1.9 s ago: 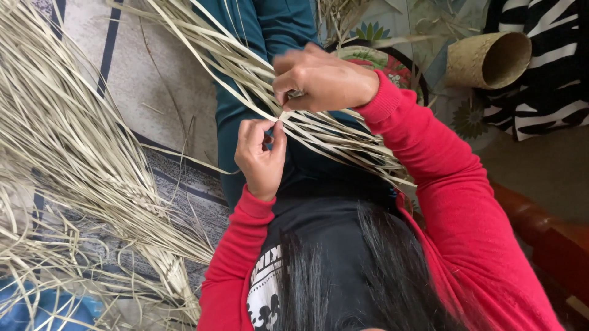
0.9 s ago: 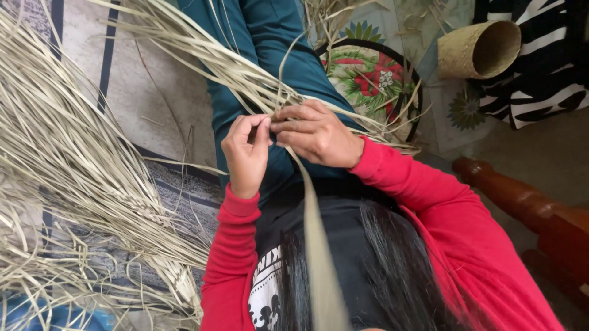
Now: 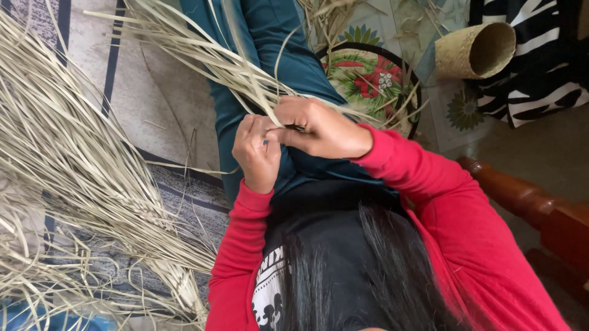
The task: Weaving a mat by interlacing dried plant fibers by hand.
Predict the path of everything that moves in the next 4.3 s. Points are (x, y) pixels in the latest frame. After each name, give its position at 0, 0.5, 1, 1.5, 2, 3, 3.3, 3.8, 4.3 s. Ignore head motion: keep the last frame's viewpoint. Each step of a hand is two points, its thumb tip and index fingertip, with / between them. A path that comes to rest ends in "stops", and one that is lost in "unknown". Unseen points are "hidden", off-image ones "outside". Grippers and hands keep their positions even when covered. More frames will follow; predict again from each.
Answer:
partly woven bundle of dried fiber strips: (285, 103) (278, 108) (290, 106) (301, 107) (298, 106) (286, 114) (296, 105) (304, 104) (301, 105)
left hand: (271, 120)/(277, 129) (287, 119)/(284, 122) (274, 117)/(276, 118) (273, 111)/(277, 113) (285, 114)/(289, 115) (281, 115)/(280, 112) (277, 113)/(275, 114) (283, 107)/(283, 108) (291, 107)/(289, 111)
right hand: (268, 134)/(289, 137) (262, 108)/(276, 104) (290, 135)/(300, 136) (295, 135)/(302, 129) (289, 120)/(293, 120) (245, 95)/(250, 88) (297, 127)/(308, 123) (306, 114)/(305, 105) (309, 115)/(309, 112)

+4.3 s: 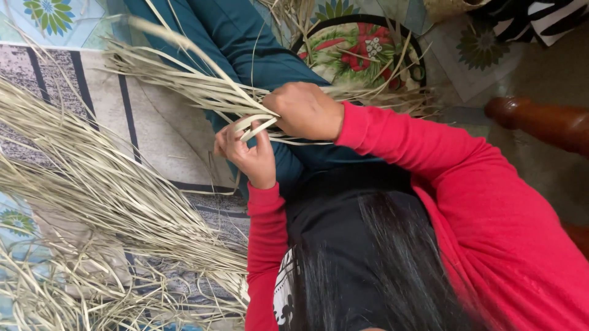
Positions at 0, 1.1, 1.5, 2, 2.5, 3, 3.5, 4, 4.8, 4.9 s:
left hand: (254, 117)/(253, 122) (255, 122)/(260, 118) (257, 121)/(255, 116) (254, 118)/(249, 115) (252, 125)/(246, 116) (248, 116)/(250, 115) (259, 118)/(253, 115) (256, 131)/(250, 116) (254, 111)/(252, 117) (252, 114)/(255, 125)
right hand: (282, 114)/(281, 112) (237, 116)/(228, 120) (237, 106)/(238, 106) (261, 123)/(261, 116) (260, 121)/(252, 111) (267, 113)/(268, 108) (258, 123)/(266, 121) (268, 105)/(270, 106) (283, 58)/outside unknown

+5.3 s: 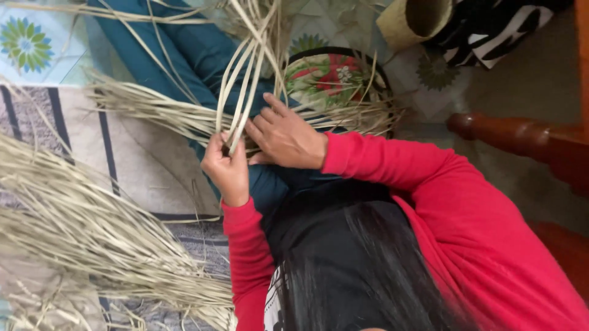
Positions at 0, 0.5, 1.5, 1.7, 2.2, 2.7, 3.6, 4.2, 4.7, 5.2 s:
partly woven bundle of dried fiber strips: (244, 131) (240, 146) (249, 138) (241, 145) (218, 147) (225, 143) (226, 138) (233, 139) stops
left hand: (237, 130)/(236, 135) (93, 136)/(109, 139) (253, 126)/(254, 124) (250, 132)/(251, 131) (215, 182)/(204, 176) (215, 161)/(218, 156) (234, 154)/(233, 154) (223, 157)/(228, 164) (218, 159)/(222, 163) (220, 160)/(222, 161)
right hand: (250, 165)/(247, 118) (298, 155)/(279, 126) (338, 102)/(338, 103) (399, 88)/(405, 91) (234, 135)/(233, 128) (221, 170)/(237, 154) (221, 170)/(229, 168) (227, 179)/(235, 177) (385, 94)/(400, 101) (260, 166)/(232, 112)

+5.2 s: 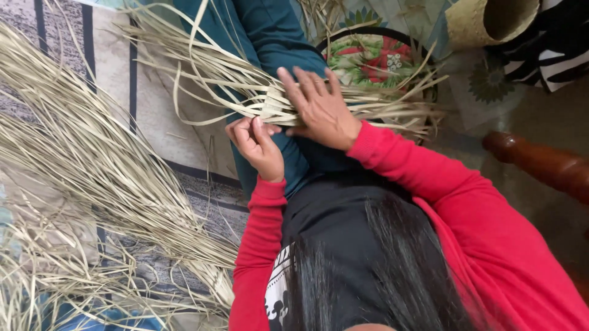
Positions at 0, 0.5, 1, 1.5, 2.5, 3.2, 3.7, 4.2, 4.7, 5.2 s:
partly woven bundle of dried fiber strips: (273, 103) (273, 103) (275, 104) (280, 108) (260, 121) (283, 114) (275, 114) (261, 92) (288, 84) (309, 83)
left hand: (257, 120)/(259, 121) (268, 113)/(257, 103) (261, 114)/(256, 109) (264, 110)/(259, 103) (222, 71)/(178, 51) (202, 32)/(184, 7) (262, 153)/(274, 83) (237, 92)/(247, 71) outside (307, 96)/(299, 86)
right hand: (293, 137)/(285, 71) (304, 123)/(294, 73) (309, 123)/(301, 76) (319, 124)/(307, 96) (285, 131)/(265, 108) (346, 143)/(333, 115) (363, 136)/(342, 105) (348, 140)/(314, 83) (398, 142)/(371, 115) (346, 134)/(360, 98)

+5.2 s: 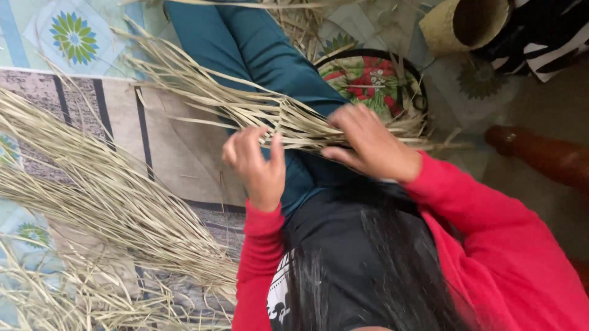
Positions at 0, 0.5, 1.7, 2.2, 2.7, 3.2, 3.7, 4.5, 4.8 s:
partly woven bundle of dried fiber strips: (278, 121) (273, 111) (282, 108) (286, 111) (275, 112) (277, 130) (257, 136) (253, 133) (260, 130)
single dried fiber strip: hidden hidden hidden hidden hidden outside outside (255, 78) (249, 67)
left hand: (276, 134)/(267, 127) (256, 109)/(263, 108) (274, 123)/(263, 123) (275, 127)/(270, 126) (277, 124)/(268, 114) (296, 134)/(295, 110) (266, 154)/(261, 138) (232, 159)/(229, 157) (252, 145)/(250, 138)
right hand: (323, 159)/(330, 125) (286, 178)/(271, 152) (313, 162)/(294, 139) (302, 107)/(289, 95) (285, 107)/(285, 103) (231, 20)/(225, 15) outside (285, 56)/(270, 52) (259, 129)/(259, 125)

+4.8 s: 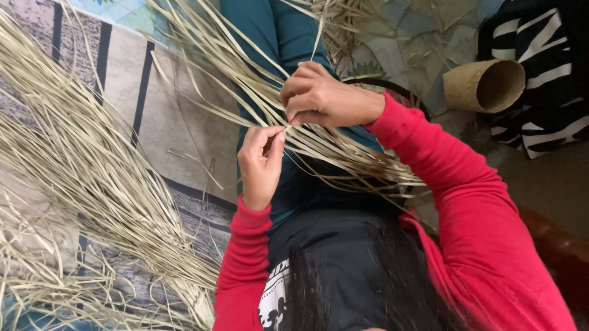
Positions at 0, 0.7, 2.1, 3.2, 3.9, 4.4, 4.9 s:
partly woven bundle of dried fiber strips: (299, 124) (286, 125) (300, 117) (302, 120) (298, 118) (302, 114) (316, 119)
single dried fiber strip: (310, 63) (311, 75) (306, 81) (307, 88) (315, 67) (317, 56) (331, 71)
left hand: (281, 137)/(283, 129) (277, 134)/(276, 126) (285, 123)/(287, 124) (297, 124)/(295, 125) (304, 126)/(301, 124) (307, 117)/(300, 111) (308, 113)/(304, 121)
right hand: (293, 123)/(295, 120) (292, 119)/(294, 113) (297, 135)/(303, 133) (301, 130)/(312, 130) (306, 106)/(314, 104) (292, 107)/(299, 96) (309, 127)/(316, 116)

